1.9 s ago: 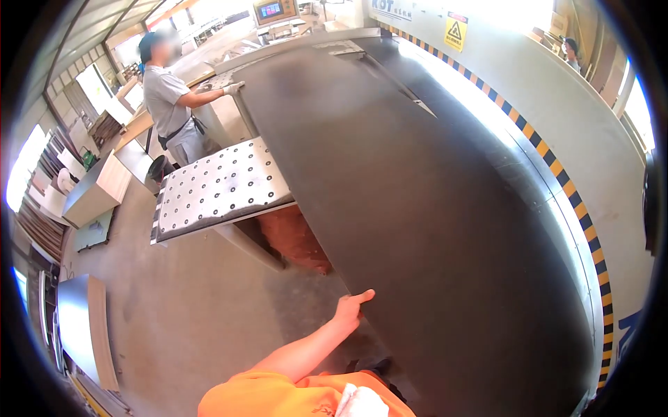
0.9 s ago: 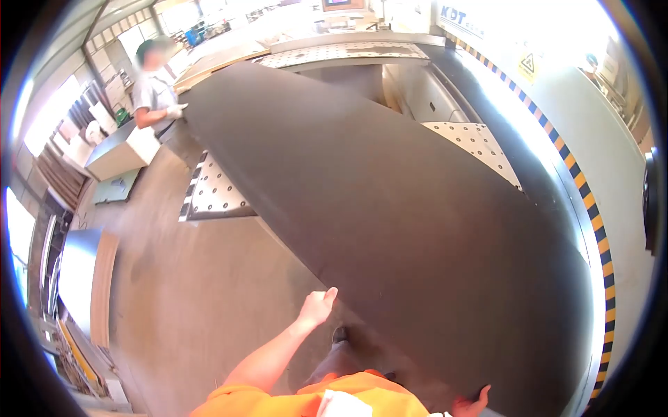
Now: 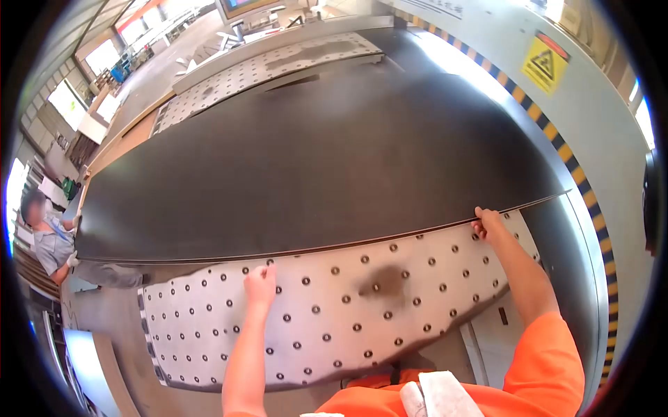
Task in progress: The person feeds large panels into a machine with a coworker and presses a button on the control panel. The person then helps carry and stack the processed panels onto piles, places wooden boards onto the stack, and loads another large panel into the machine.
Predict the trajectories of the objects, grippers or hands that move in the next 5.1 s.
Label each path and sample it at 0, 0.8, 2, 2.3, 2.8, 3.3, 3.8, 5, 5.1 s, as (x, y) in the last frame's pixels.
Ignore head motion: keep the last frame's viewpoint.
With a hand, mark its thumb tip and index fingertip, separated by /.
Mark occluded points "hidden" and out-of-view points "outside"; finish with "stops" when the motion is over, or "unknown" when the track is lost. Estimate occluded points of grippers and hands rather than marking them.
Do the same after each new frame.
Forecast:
large black laminated panels: (313, 167) (246, 135) (139, 152) (139, 152) (139, 152) (139, 152) (139, 152) (316, 79) (316, 81)
left hand: (272, 266)/(268, 273) (261, 279)/(258, 277) outside outside (112, 361)/(114, 358) (99, 260)/(102, 256) (140, 188)/(147, 185) (274, 74)/(274, 71) (275, 73)/(274, 70)
right hand: (478, 208)/(476, 217) (406, 122)/(407, 129) (191, 351)/(185, 341) (176, 321)/(171, 308) (145, 287)/(152, 288) (144, 280)/(150, 284) (152, 256)/(154, 257) (402, 67)/(397, 73) (399, 70)/(398, 78)

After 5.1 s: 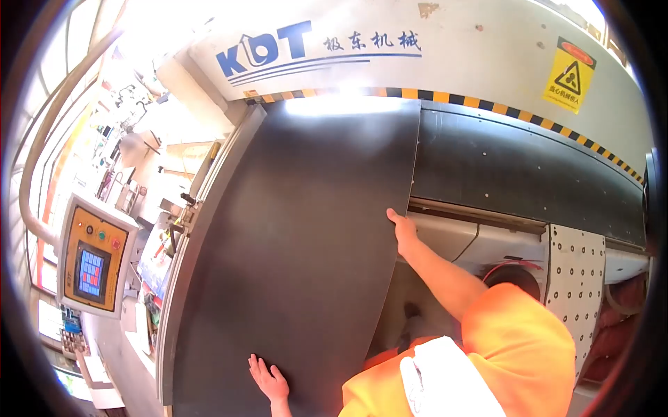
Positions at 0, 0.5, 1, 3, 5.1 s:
large black laminated panels: (282, 287) (291, 289) (252, 316) hidden hidden
left hand: (273, 368)/(261, 360) (246, 338)/(235, 331) (123, 244)/(110, 240) unknown

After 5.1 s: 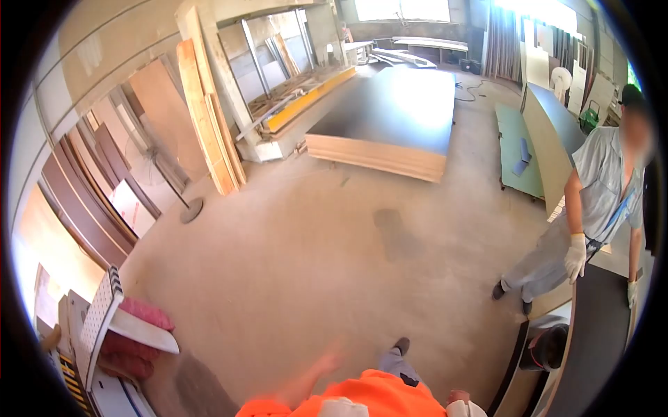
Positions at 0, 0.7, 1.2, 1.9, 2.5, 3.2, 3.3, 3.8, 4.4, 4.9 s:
large black laminated panels: (595, 349) (595, 349) (595, 349) (615, 336) (614, 335) (513, 349) (468, 342) (264, 317) (141, 290) (115, 262)
left hand: (342, 360)/(339, 355) (368, 272)/(368, 277) (422, 206)/(421, 208) (496, 222)/(492, 223) (506, 214)/(501, 216) (492, 221)/(488, 237) (481, 228)/(475, 242) (315, 237)/(313, 241) (261, 242)/(270, 246) (177, 232)/(180, 234)
right hand: (455, 389)/(451, 392) (495, 286)/(494, 288) (558, 286)/(552, 290) (582, 272)/(577, 275) (578, 272)/(574, 272) (425, 265)/(424, 263) (383, 263)/(385, 261) (230, 256)/(239, 260) (157, 261)/(164, 264) (135, 251)/(138, 254)

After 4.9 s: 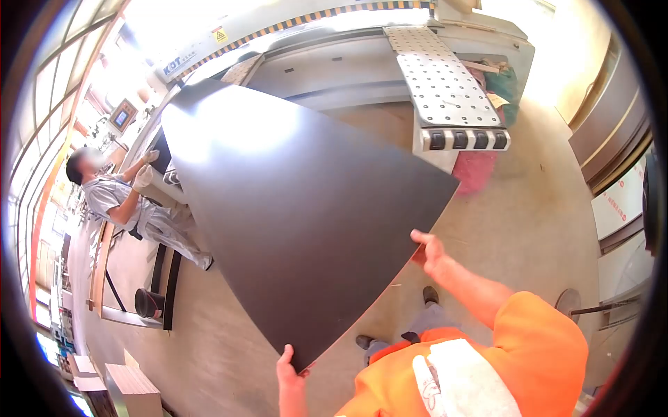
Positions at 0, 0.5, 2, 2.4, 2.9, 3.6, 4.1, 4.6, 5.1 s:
large black laminated panels: (292, 188) (365, 102) (269, 79) (255, 75) (253, 64) (223, 87) (194, 105) (183, 121) (138, 193)
left hand: (287, 344)/(299, 345) (474, 223)/(477, 235) (256, 117)/(261, 118) (245, 123)/(249, 127) (230, 127)/(234, 131) (246, 88)/(234, 90) (214, 97)/(205, 101) (201, 103)/(194, 106) (200, 103)/(194, 106)
right hand: (412, 232)/(407, 235) (511, 166)/(509, 159) (362, 65)/(363, 58) (348, 59)/(350, 65) (315, 55)/(315, 60) (275, 53)/(277, 57) (245, 64)/(247, 64) (216, 73)/(218, 72) (197, 93)/(198, 94)

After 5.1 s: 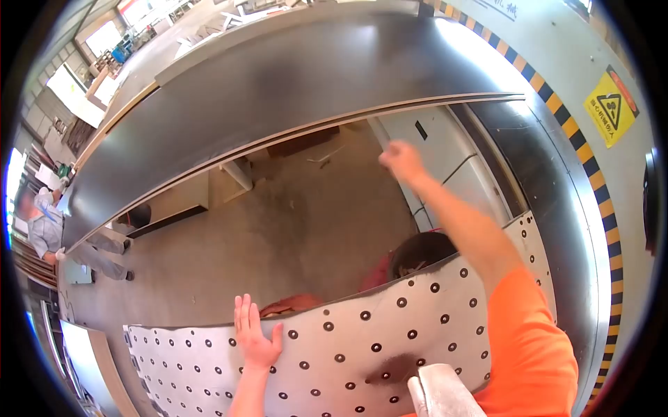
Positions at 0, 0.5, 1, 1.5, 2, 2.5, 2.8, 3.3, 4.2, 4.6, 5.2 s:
large black laminated panels: (261, 99) (261, 99) (261, 99) (261, 99) (261, 99) (261, 99) (261, 99) (234, 61) (303, 72) (289, 96) (291, 87)
left hand: (278, 324)/(255, 305) outside outside (121, 392)/(122, 388) (90, 300)/(93, 294) (112, 216)/(118, 207) (158, 146)/(163, 138) (241, 77)/(245, 66) (264, 37)/(264, 30) outside (261, 53)/(257, 47)
right hand: (382, 157)/(386, 150) (194, 379)/(187, 361) (166, 361)/(164, 346) (142, 329)/(148, 328) (136, 319)/(142, 326) (139, 316)/(141, 318) (147, 279)/(149, 279) (301, 143)/(294, 147) (424, 62)/(421, 69) (424, 62)/(421, 77) (427, 65)/(422, 77)

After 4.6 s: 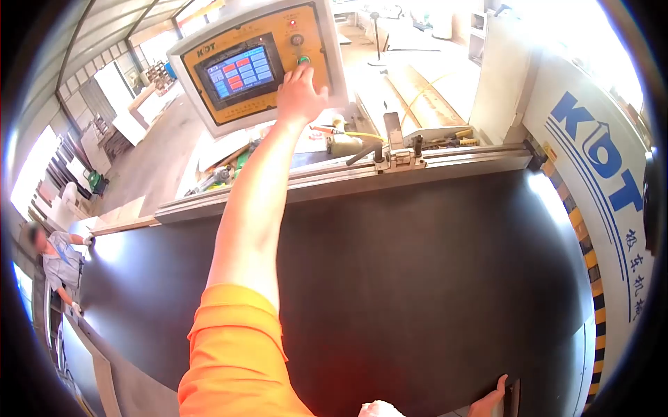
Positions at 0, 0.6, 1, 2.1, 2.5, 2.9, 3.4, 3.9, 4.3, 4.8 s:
large black laminated panels: (329, 302) (334, 307) (336, 310) (233, 311) (232, 317) (236, 318) hidden hidden hidden (236, 324)
left hand: (319, 87)/(309, 69) (287, 326)/(279, 307) (271, 374)/(258, 356) (217, 371)/(204, 352) (204, 363)/(193, 348) (206, 361)/(193, 346) (267, 391)/(254, 367) (250, 365)/(239, 341) (279, 402)/(264, 378) (180, 383)/(166, 373)
right hand: (507, 373)/(495, 369) (508, 374)/(496, 368) (508, 375)/(499, 367) (408, 384)/(433, 367) (409, 366)/(434, 349) (410, 363)/(434, 347) unknown

